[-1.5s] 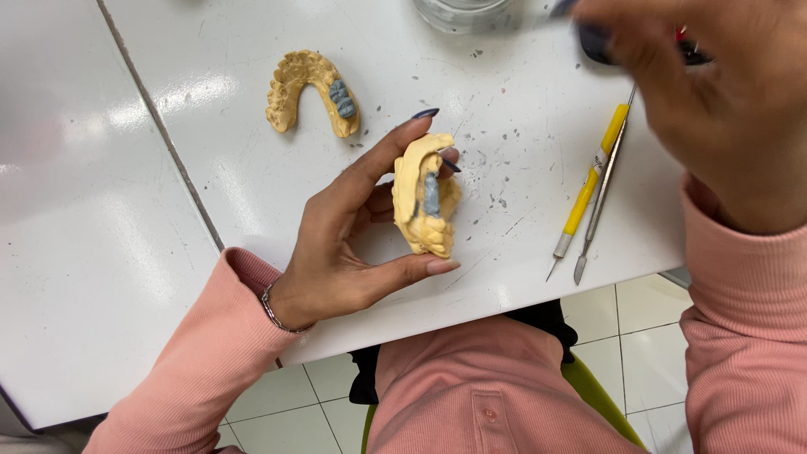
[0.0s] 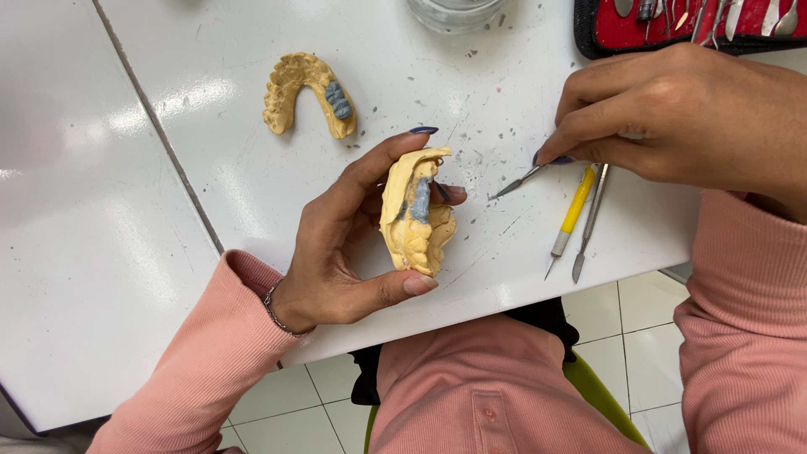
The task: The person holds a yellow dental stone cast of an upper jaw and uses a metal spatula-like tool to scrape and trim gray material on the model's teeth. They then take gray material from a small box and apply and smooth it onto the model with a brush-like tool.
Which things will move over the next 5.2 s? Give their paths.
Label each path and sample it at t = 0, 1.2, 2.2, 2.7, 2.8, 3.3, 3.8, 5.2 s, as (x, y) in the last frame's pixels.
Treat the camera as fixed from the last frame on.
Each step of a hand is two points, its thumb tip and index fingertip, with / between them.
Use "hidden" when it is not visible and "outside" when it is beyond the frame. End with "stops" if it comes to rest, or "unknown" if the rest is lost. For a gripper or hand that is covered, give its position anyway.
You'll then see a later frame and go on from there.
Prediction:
yellow upper jaw dental cast: (416, 212) (431, 226) (427, 207) (432, 208) (432, 208) (434, 205) (427, 197) (424, 200)
double-ended metal wax spatula: (525, 178) (494, 191) hidden hidden hidden hidden (535, 16) (532, 147)
left hand: (434, 288)/(411, 149) (455, 293)/(428, 169) (460, 274)/(420, 149) (461, 274)/(422, 153) (463, 274)/(424, 153) (461, 274)/(426, 153) (457, 265)/(418, 144) (455, 268)/(409, 153)
right hand: (585, 160)/(548, 151) (539, 177)/(512, 169) outside/(689, 23) outside/(680, 11) outside/(681, 16) outside/(684, 29) (630, 44)/(624, 45) (589, 183)/(531, 161)

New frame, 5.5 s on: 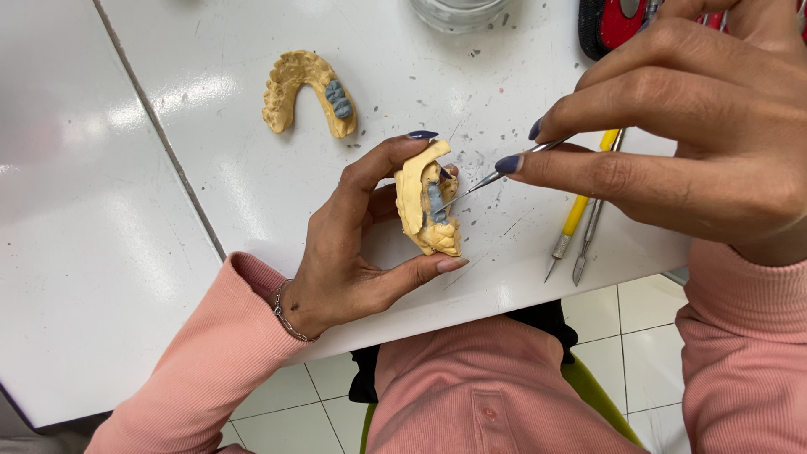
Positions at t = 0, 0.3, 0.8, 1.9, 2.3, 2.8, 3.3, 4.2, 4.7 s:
yellow upper jaw dental cast: (426, 201) (416, 184) (429, 211) (432, 200) (415, 257) (425, 199) (429, 204) (404, 203) (413, 212)
double-ended metal wax spatula: (532, 151) (502, 158) hidden (497, 174) (529, 149) (492, 182) (490, 173) (645, 66) (632, 61)
left hand: (455, 267)/(410, 156) (448, 252)/(400, 142) (441, 279)/(414, 143) (449, 262)/(421, 136) (402, 305)/(406, 145) (440, 264)/(423, 128) (443, 271)/(430, 134) (356, 144)/(448, 137) (366, 128)/(478, 178)
right hand: (575, 192)/(530, 170) (563, 162)/(550, 147) (695, 6)/(678, 31) (550, 160)/(535, 154) (561, 134)/(564, 122) (528, 168)/(523, 165) (530, 167)/(524, 153) (659, 26)/(659, 11) (574, 108)/(534, 123)

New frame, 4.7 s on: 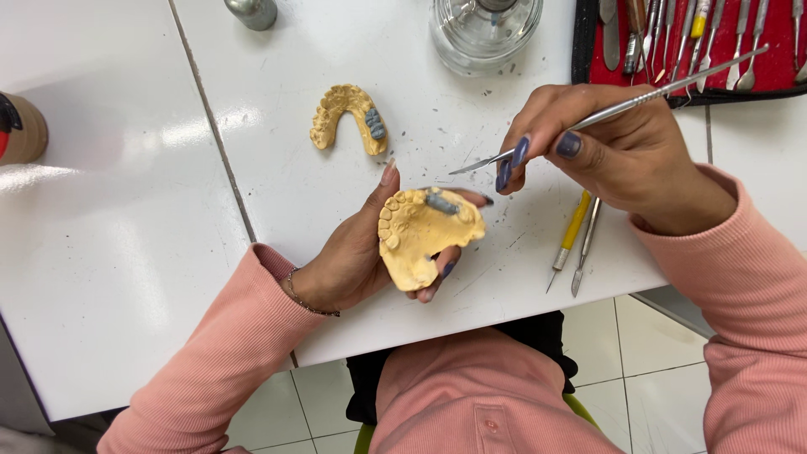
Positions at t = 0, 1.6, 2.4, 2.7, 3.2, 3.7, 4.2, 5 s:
yellow upper jaw dental cast: (425, 233) (406, 199) (415, 192) (279, 103) (434, 314) (474, 351) (471, 336) (473, 328)
double-ended metal wax spatula: (612, 112) (692, 102) (593, 197) (563, 227) (559, 234) (553, 243) (442, 180) (528, 181)
small cardboard box of gray wax: hidden hidden hidden (460, 216) (450, 220) (427, 228) (422, 199) (420, 199)
left hand: (389, 158)/(484, 206) (429, 245)/(412, 158) (429, 235)/(407, 139) (338, 148)/(252, 58) (422, 374)/(431, 262) (463, 398)/(497, 333) (466, 386)/(499, 314) (471, 379)/(498, 303)
right hand: (566, 147)/(533, 159) (644, 46)/(630, 42) unknown

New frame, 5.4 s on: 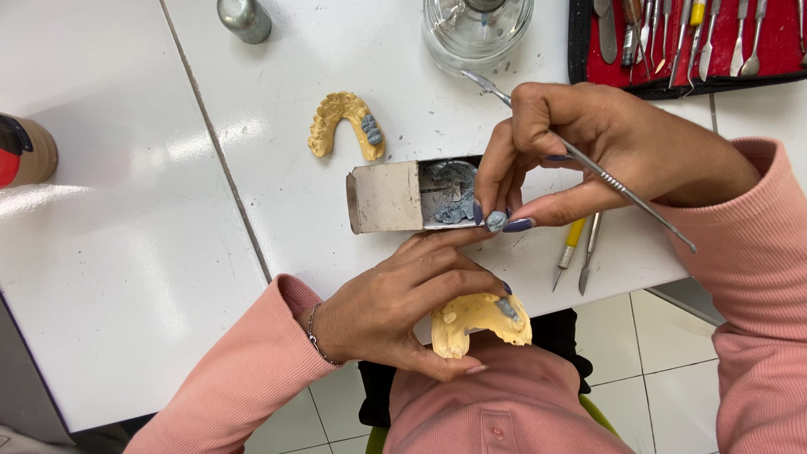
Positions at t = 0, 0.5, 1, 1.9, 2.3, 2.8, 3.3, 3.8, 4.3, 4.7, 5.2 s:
yellow upper jaw dental cast: (478, 317) (440, 245) (451, 262) (470, 291) (472, 296) (449, 256) (424, 254) (404, 239) (399, 251) (402, 252) (366, 234)
double-ended metal wax spatula: (577, 155) (549, 170) (571, 168) (660, 69) (630, 58) hidden hidden hidden hidden hidden (506, 167)
small cardboard box of gray wax: (419, 195) (379, 125) stops
small lump of gray wax: (497, 221) (492, 207) (475, 203) (471, 205) stops
left hand: (476, 363)/(495, 285) (459, 291)/(443, 208) (461, 312)/(459, 225) (478, 334)/(476, 255) (481, 345)/(479, 262) (469, 311)/(445, 214) (362, 265)/(441, 216) (418, 251)/(433, 192) (427, 278)/(433, 216) (430, 277)/(438, 214) (303, 208)/(390, 196)
right hand: (526, 212)/(564, 154) (513, 219)/(529, 174) (523, 213)/(554, 175) (701, 34)/(639, 27) (669, 8)/(615, 24) (654, 21)/(610, 26) (637, 36)/(603, 29) (630, 50)/(603, 35) (621, 63)/(602, 41) (622, 74)/(608, 46) (553, 151)/(530, 135)

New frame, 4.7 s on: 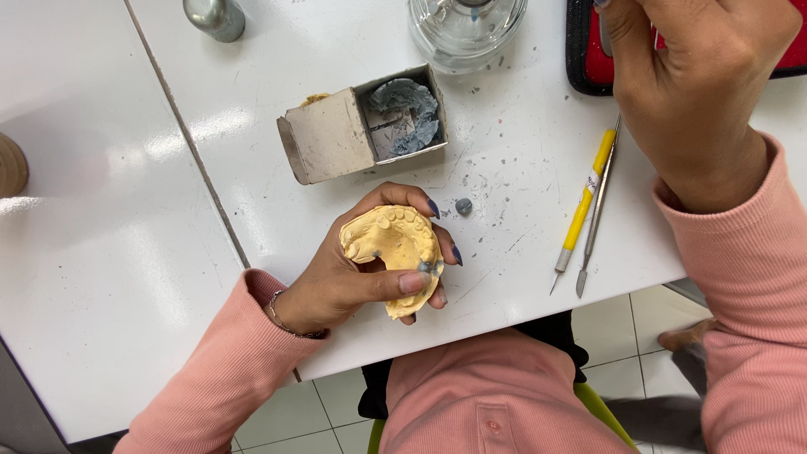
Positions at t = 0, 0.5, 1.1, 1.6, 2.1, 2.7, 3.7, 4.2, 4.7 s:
yellow upper jaw dental cast: (395, 252) (357, 235) (361, 238) (365, 239) (369, 244) (374, 247) (377, 248) (368, 250) (388, 260)
double-ended metal wax spatula: hidden (501, 161) (498, 185) (498, 187) (498, 189) (501, 190) (500, 192) (488, 202) (488, 200)
left hand: (423, 279)/(431, 211) (288, 212)/(381, 193) (264, 184)/(385, 198) (280, 185)/(391, 195) (288, 190)/(398, 204) (295, 193)/(404, 205) (302, 199)/(408, 202) (321, 224)/(397, 210) (431, 267)/(424, 238)
right hand: (623, 61)/(609, 30) (549, 144)/(526, 128) (539, 168)/(508, 167) (539, 170)/(512, 168) (547, 172)/(509, 172) (546, 179)/(515, 175) (548, 184)/(513, 176) (531, 192)/(496, 186) (530, 188)/(501, 182)

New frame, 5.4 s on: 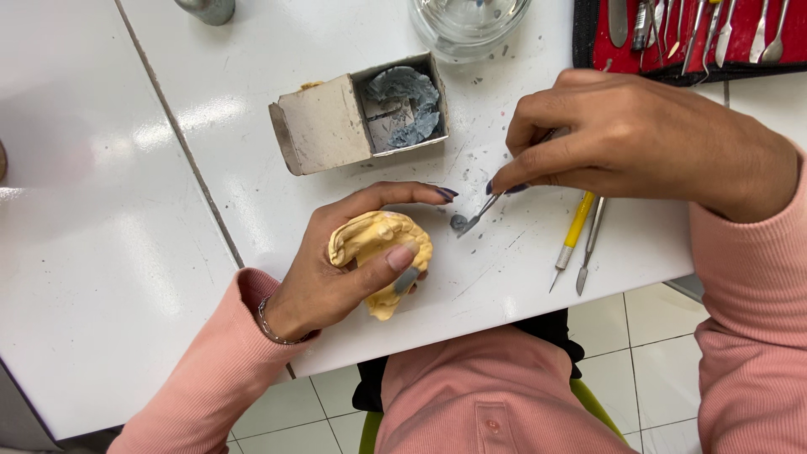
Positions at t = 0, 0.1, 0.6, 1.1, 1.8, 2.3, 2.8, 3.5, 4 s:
yellow upper jaw dental cast: (380, 255) (377, 258) (390, 289) (389, 288) (380, 267) (432, 262) (429, 265) (436, 242) (419, 230)
double-ended metal wax spatula: (492, 202) (491, 213) (489, 228) (483, 174) (577, 74) hidden hidden hidden hidden
left hand: (414, 247)/(434, 200) (411, 253)/(441, 207) (431, 301)/(474, 264) (431, 308)/(471, 267) (363, 269)/(444, 222) (382, 237)/(462, 196) (349, 270)/(464, 218) (371, 218)/(454, 171) (431, 276)/(432, 178)
right hand: (530, 194)/(499, 185) (529, 207)/(501, 195) (501, 254)/(507, 220) (566, 94)/(563, 119) (653, 36)/(610, 55) outside/(657, 16) outside/(660, 13) outside/(670, 4) outside/(674, 7)

